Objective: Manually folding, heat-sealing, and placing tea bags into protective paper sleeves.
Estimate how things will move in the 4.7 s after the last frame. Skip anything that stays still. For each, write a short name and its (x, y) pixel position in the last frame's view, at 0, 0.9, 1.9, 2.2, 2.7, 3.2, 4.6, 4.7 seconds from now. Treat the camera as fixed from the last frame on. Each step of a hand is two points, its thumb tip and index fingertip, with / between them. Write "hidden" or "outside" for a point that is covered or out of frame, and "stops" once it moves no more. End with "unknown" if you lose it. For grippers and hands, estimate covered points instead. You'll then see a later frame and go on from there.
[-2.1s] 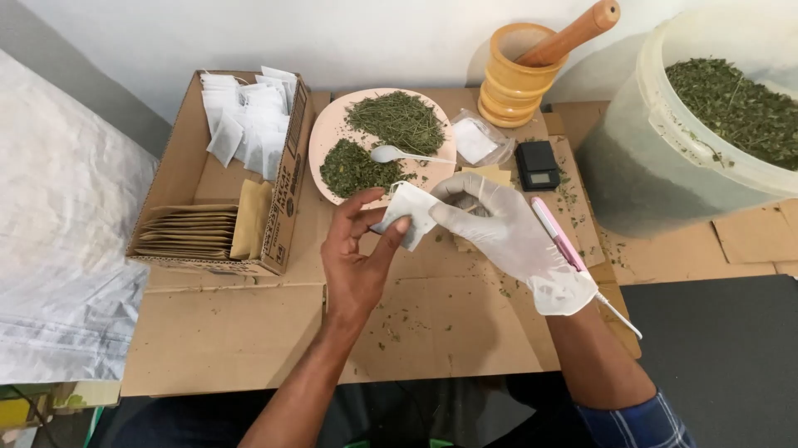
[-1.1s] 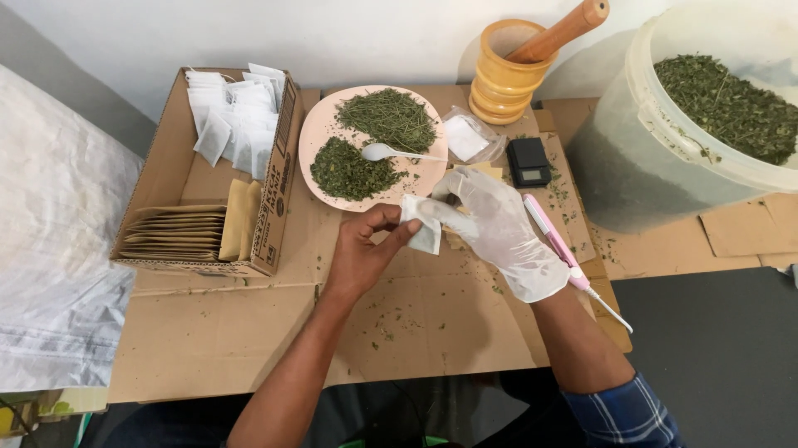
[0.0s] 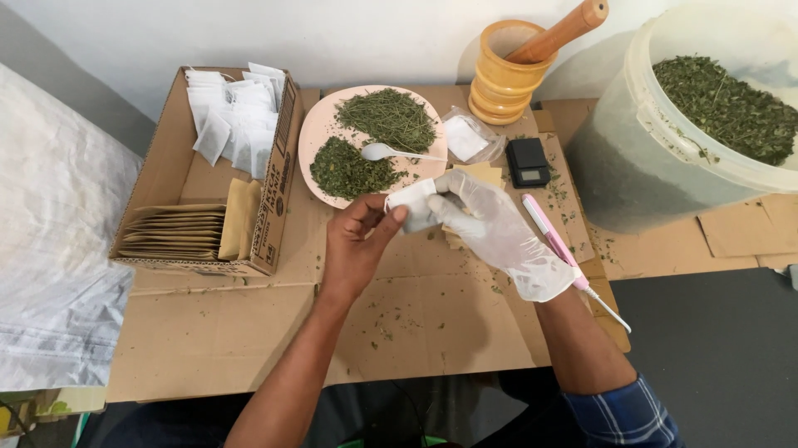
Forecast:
white filled tea bag: (414, 205) (416, 205) (447, 207) (426, 237) (420, 243) (426, 229) (398, 210) (398, 210)
left hand: (403, 212)/(402, 206) (383, 195)/(394, 182) (306, 184)/(298, 177) (413, 237)/(406, 197) (409, 227)/(416, 226) (388, 214)/(399, 218) (359, 189)/(378, 198) (357, 188)/(376, 196)
right hand: (431, 200)/(431, 203) (438, 192)/(437, 186) (465, 192)/(457, 182) (427, 228)/(428, 215) (415, 224)/(407, 213) (435, 215)/(431, 212) (540, 250)/(563, 231) (549, 242)/(572, 222)

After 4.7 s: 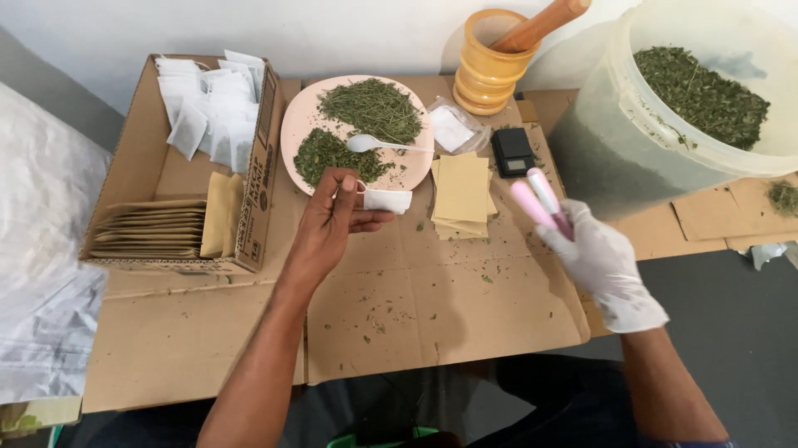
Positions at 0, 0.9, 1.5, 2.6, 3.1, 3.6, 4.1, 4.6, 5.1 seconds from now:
white filled tea bag: (388, 202) (437, 220) (433, 223) (423, 244) (420, 248) hidden hidden hidden hidden
pink flat-iron heat sealer: (549, 214) (463, 228) (456, 230) (441, 233) (435, 235) (432, 231) (428, 234) (430, 221) (429, 206)
left hand: (346, 179)/(365, 187) (396, 199)/(409, 208) (400, 202)/(411, 209) (377, 200)/(388, 207) (376, 206)/(389, 214) (374, 213)/(387, 219) (360, 204)/(373, 207) (353, 195)/(369, 197) (353, 173)/(369, 178)
right hand: (536, 230)/(557, 210) (461, 247)/(460, 209) (452, 247)/(445, 212) (443, 246)/(434, 218) (439, 249)/(430, 221) (436, 245)/(430, 216) (432, 247)/(426, 220) (435, 233)/(431, 206) (428, 215)/(426, 188)

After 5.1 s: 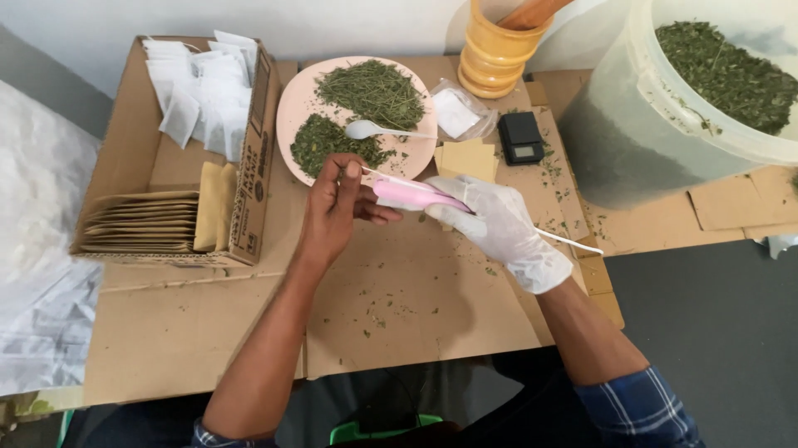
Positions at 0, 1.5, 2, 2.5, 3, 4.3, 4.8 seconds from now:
pink flat-iron heat sealer: (429, 199) (371, 196) stops
left hand: (348, 165)/(366, 169) (303, 173)/(319, 169) stops
right hand: (428, 208)/(426, 179) (374, 210)/(375, 183) (375, 211)/(374, 182) (375, 210)/(374, 182) (376, 210)/(376, 183) (374, 207)/(374, 182) (377, 202)/(375, 178)

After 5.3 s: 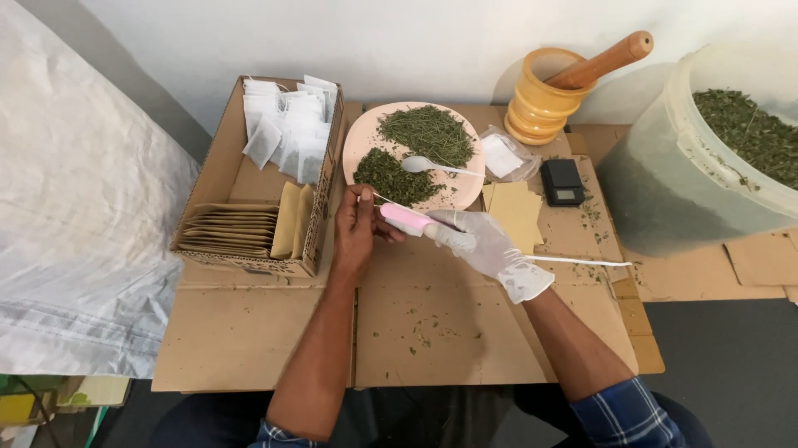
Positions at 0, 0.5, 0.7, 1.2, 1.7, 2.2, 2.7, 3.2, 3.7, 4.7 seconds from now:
white filled tea bag: (404, 227) (411, 229) (421, 235) (432, 242) (436, 244) (438, 246) (444, 247) (416, 217) stops
pink flat-iron heat sealer: (424, 225) (429, 227) (443, 234) (471, 239) (475, 242) (479, 245) (493, 250) (604, 250) (610, 260) (600, 256)
left hand: (362, 194)/(376, 195) (369, 197)/(381, 199) (379, 200)/(391, 202) (392, 204)/(404, 209) (393, 205)/(405, 210) (396, 208)/(408, 212) (404, 208)/(414, 213) (369, 197)/(380, 200) (367, 197)/(378, 200) (361, 196)/(373, 197)
right hand: (423, 228)/(422, 215) (432, 231)/(435, 211) (447, 242)/(446, 216) (460, 255)/(459, 230) (460, 255)/(461, 231) (459, 256)/(462, 230) (468, 263)/(472, 232) (570, 269)/(588, 246) (580, 274)/(607, 259) (503, 256)/(503, 234)

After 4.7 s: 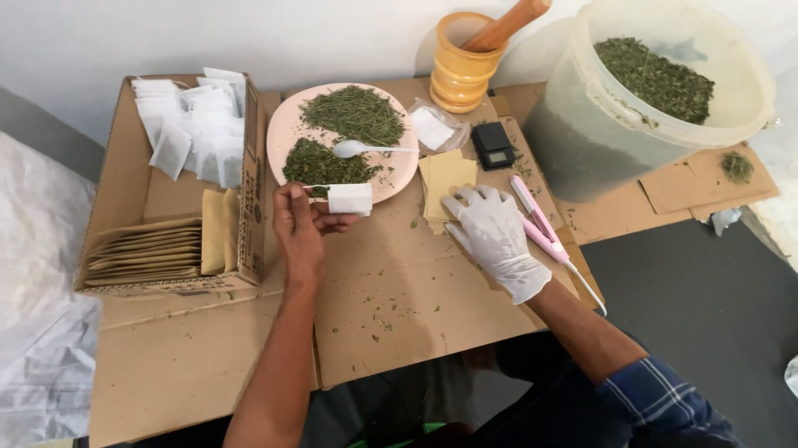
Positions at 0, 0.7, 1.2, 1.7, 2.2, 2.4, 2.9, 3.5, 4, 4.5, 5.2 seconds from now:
white filled tea bag: (350, 199) (350, 197) (352, 201) (380, 233) (391, 236) (390, 234) (389, 217) (393, 217) (382, 222) (388, 233) (383, 227)
brown paper sleeve: (449, 185) (450, 192) (465, 176) (405, 212) (376, 220) (380, 213) (364, 207) (349, 172) (351, 169) (362, 169) (349, 164)
left hand: (291, 191)/(305, 190) (292, 189)/(309, 189) (294, 188)/(310, 189) (327, 197)/(343, 201) (349, 202)/(362, 205) (347, 201)/(359, 204) (326, 189)/(366, 203) (372, 221)/(337, 165) (369, 217)/(336, 167) (381, 222)/(348, 160) (378, 219)/(335, 161)
right hand: (448, 227)/(445, 205) (452, 225)/(452, 215) (500, 178)/(489, 167) (430, 204)/(413, 207) (398, 221)/(384, 224) (395, 234)/(390, 223) (397, 218)/(393, 208) (401, 206)/(397, 202) (387, 222)/(385, 178) (391, 231)/(376, 202) (381, 241)/(383, 224)

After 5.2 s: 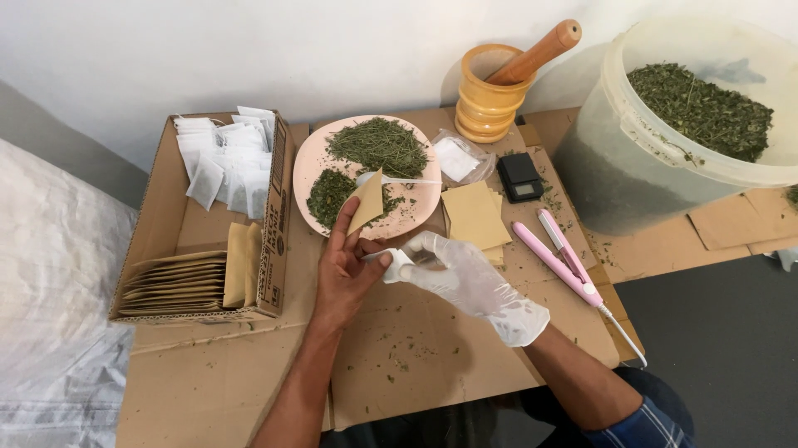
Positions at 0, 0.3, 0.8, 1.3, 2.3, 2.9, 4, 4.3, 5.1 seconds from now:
white filled tea bag: (399, 266) (406, 260) (464, 211) (447, 233) (433, 250) (429, 272) hidden hidden (421, 294)
brown paper sleeve: (367, 203) (372, 208) (372, 242) (379, 254) (408, 226) (414, 227) (431, 249) (419, 237) (404, 259)
left hand: (394, 258)/(353, 198) (393, 258)/(360, 201) (348, 233)/(360, 234) (370, 245)/(374, 250) (396, 242)/(382, 215) (407, 243)/(408, 196) (432, 271)/(435, 196) (448, 265)/(431, 197) (365, 227)/(380, 230)
right hand: (397, 280)/(400, 262) (406, 265)/(410, 253) (448, 212)/(454, 176) (456, 236)/(442, 231) (420, 245)/(434, 238) (412, 259)/(423, 259) (424, 264)/(422, 242) (442, 242)/(438, 231) (452, 252)/(446, 238)

